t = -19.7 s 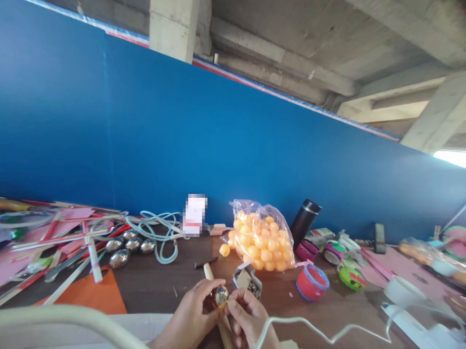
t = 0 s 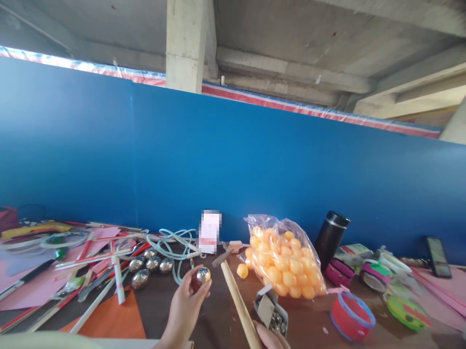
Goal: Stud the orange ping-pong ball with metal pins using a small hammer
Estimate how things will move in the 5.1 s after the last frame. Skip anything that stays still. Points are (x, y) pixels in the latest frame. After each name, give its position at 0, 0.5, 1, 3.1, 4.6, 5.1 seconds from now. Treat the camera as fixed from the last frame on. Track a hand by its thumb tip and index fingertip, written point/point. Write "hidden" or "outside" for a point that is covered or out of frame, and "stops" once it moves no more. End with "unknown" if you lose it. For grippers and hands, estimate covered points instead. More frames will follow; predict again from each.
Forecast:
pin-studded orange ping-pong ball: (203, 276) (203, 276) (207, 277) (213, 283) stops
left hand: (209, 279)/(203, 268) (210, 280)/(204, 267) (212, 281)/(206, 269) (218, 287)/(214, 273) (217, 292)/(216, 272) (217, 293)/(217, 272)

